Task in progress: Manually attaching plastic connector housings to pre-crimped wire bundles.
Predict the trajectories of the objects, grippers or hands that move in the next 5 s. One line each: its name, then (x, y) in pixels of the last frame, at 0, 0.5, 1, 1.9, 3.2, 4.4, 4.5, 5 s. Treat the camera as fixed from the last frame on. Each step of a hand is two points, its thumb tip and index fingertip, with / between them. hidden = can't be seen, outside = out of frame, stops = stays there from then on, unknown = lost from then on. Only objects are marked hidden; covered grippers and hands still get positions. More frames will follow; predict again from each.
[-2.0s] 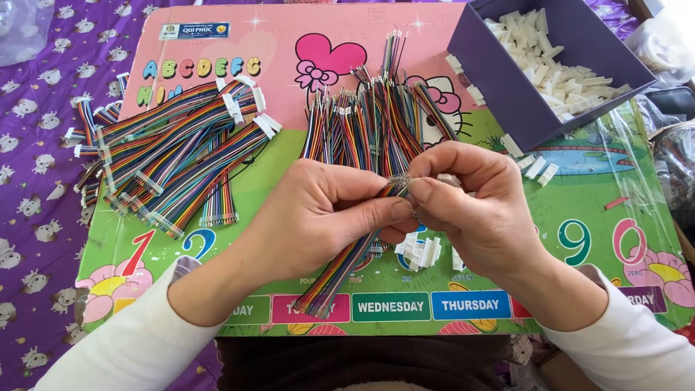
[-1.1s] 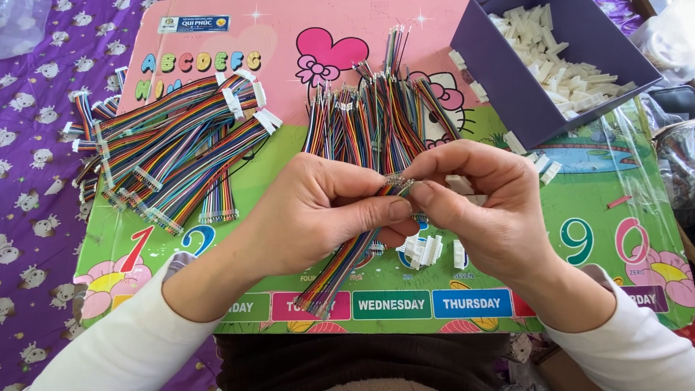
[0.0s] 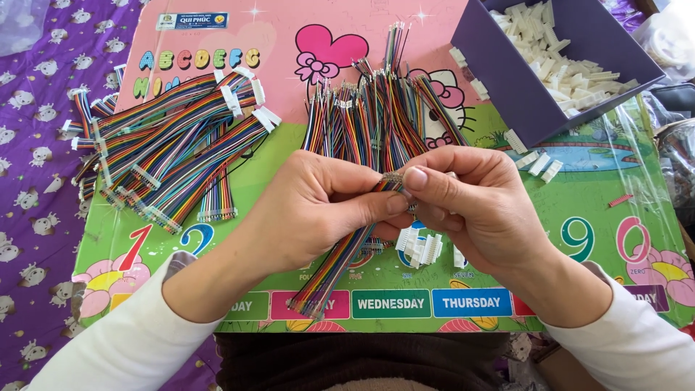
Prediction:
rainbow ribbon wire bundle: (343, 250) (343, 255) (344, 255) (342, 258) (329, 231) (317, 235) (317, 234) (308, 239)
handful of white connector housings: hidden (448, 182) (453, 183) hidden hidden hidden (431, 195) (432, 195)
left hand: (402, 203)/(410, 212) (404, 209)/(412, 217) (402, 208)/(413, 216) (408, 211)/(412, 224) (404, 190)/(414, 200) (382, 218)/(386, 232) (381, 217)/(382, 231) (375, 226)/(369, 243)
right hand: (415, 176)/(408, 180) (405, 179)/(393, 177) (408, 179)/(399, 177) (405, 178)/(394, 178) (412, 163)/(397, 165) (404, 196)/(385, 183) (399, 210)/(380, 193) (399, 207)/(384, 199)

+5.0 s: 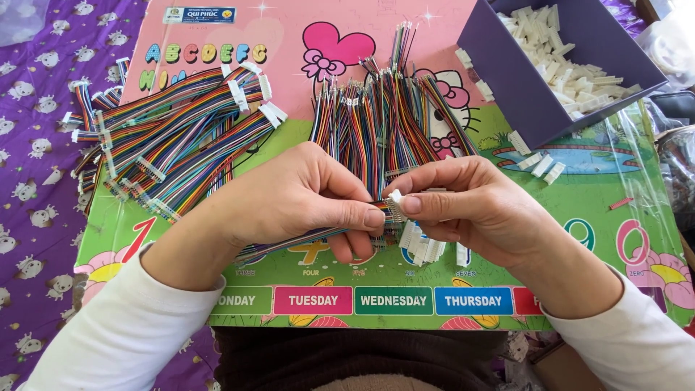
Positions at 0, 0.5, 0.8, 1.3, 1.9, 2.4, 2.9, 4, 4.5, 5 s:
rainbow ribbon wire bundle: (315, 235) (310, 236) (306, 235) (308, 231) (305, 225) (309, 215) (305, 214) (316, 193) (311, 190) (267, 163)
white plastic connector housing: (396, 199) (392, 202) (388, 204) (385, 199) (389, 193) (398, 181) (390, 191) (399, 176) (397, 179) (347, 145)
left hand: (383, 223)/(377, 240) (379, 222)/(371, 241) (377, 223)/(361, 246) (376, 218)/(362, 241) (379, 225)/(342, 233) (380, 204)/(354, 238) (375, 210)/(358, 240) (380, 193)/(358, 203) (378, 198)/(367, 195) (257, 97)/(238, 32)
right hand: (405, 205)/(391, 197) (401, 207)/(387, 195) (399, 210)/(388, 196) (384, 207)/(384, 198) (394, 204)/(391, 186) (401, 188)/(394, 176) (390, 203)/(389, 183) (401, 183)/(397, 170) (398, 186)/(392, 170) (441, 140)/(435, 149)

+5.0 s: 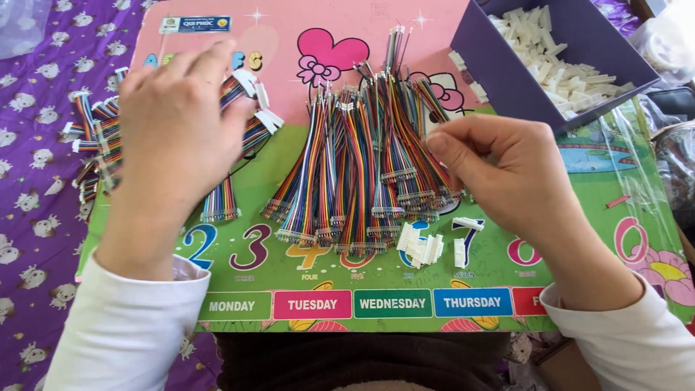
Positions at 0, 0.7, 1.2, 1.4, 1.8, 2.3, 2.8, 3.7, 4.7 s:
rainbow ribbon wire bundle: (256, 169) (181, 126) stops
white plastic connector housing: (336, 148) (246, 91) stops
rainbow ribbon wire bundle: (392, 133) (397, 127) (395, 126) (383, 153) (393, 194) (395, 133) (389, 107) (314, 160) (350, 243)
left hand: (250, 104)/(230, 41) (396, 231)/(383, 185) (386, 188)/(375, 194) (410, 231)/(405, 205) (379, 158)/(373, 183) (391, 185)/(418, 195) (398, 206)/(425, 171) (301, 88)/(331, 77) (403, 215)/(411, 224)
right hand: (431, 142)/(426, 151) (424, 150)/(439, 158) (399, 175)/(437, 202) (404, 185)/(435, 230) (427, 244)/(471, 274) (401, 229)/(432, 259) (387, 200)/(420, 244) (356, 257)/(419, 258) (417, 180)/(401, 180)

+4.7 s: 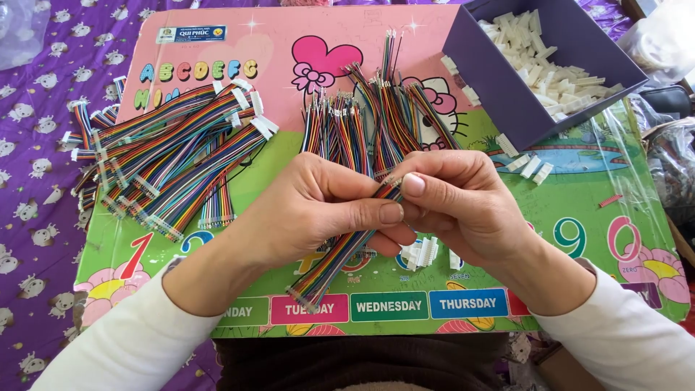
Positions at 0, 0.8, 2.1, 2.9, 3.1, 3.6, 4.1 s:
left hand: (397, 217)/(405, 225) (398, 207)/(409, 211) (400, 208)/(408, 212) (398, 200)/(409, 203) (394, 202)/(411, 204) (398, 206)/(409, 212) (396, 205)/(407, 209)
right hand: (410, 182)/(395, 182) (401, 180)/(396, 179) (397, 184)/(397, 187) (400, 172)/(382, 173) (403, 176)/(388, 178) stops

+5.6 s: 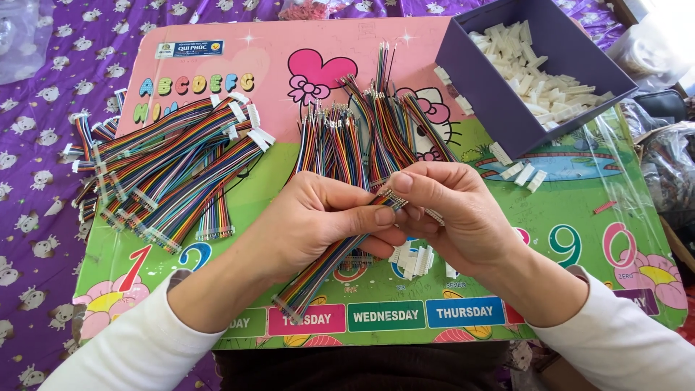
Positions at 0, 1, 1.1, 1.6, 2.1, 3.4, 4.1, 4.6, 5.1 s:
rainbow ribbon wire bundle: (333, 256) (333, 257) (334, 257) (331, 259) (330, 259) (329, 253) (329, 250) (333, 255) (334, 275)
left hand: (392, 218)/(401, 224) (392, 221)/(407, 219) (393, 222)/(408, 220) (394, 218)/(403, 227) (395, 214)/(403, 225) (394, 210)/(409, 218) (393, 209)/(408, 214) (392, 211)/(407, 219) (388, 231)/(393, 248)
right hand: (398, 180)/(391, 192) (401, 187)/(393, 193) (401, 187)/(394, 192) (396, 185)/(378, 189) (393, 186)/(380, 189) (399, 178)/(383, 189) (403, 178)/(386, 184) (402, 182)/(398, 197) (428, 202)/(398, 178)

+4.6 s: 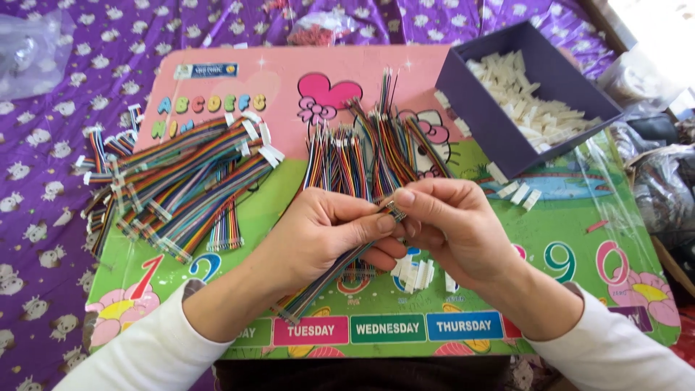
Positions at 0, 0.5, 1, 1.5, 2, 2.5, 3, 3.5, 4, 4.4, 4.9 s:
rainbow ribbon wire bundle: (337, 265) (338, 284) (322, 263) (319, 262) (316, 262) (316, 266) (312, 266) (305, 264) (300, 262) (297, 240) (302, 238)
white plastic connector housing: hidden (426, 221) (410, 190) (398, 210) (413, 211) (396, 206) (390, 220) (383, 218) (378, 224) (385, 211) (389, 209)
handful of white connector housings: hidden (423, 237) (423, 221) (434, 226) (445, 232) (438, 209) (435, 211) (431, 212) (428, 214) (433, 202) (436, 202)
left hand: (393, 224)/(407, 232) (388, 243)/(393, 260) (383, 220)/(390, 239) (383, 225)/(390, 242) (379, 227)/(390, 242) (377, 239)/(383, 259) (377, 243)/(379, 265) (374, 240)/(372, 259) (368, 241)/(363, 262) (376, 225)/(370, 242) (380, 228)/(366, 252)
right hand: (402, 197)/(398, 211) (427, 217)/(398, 194) (412, 190)/(373, 183) (392, 214)/(363, 205) (412, 216)/(380, 205) (396, 217)/(389, 201) (397, 231)/(375, 214) (392, 226)/(371, 209) (386, 230)/(372, 216) (393, 215)/(380, 202) (396, 214)/(387, 204)

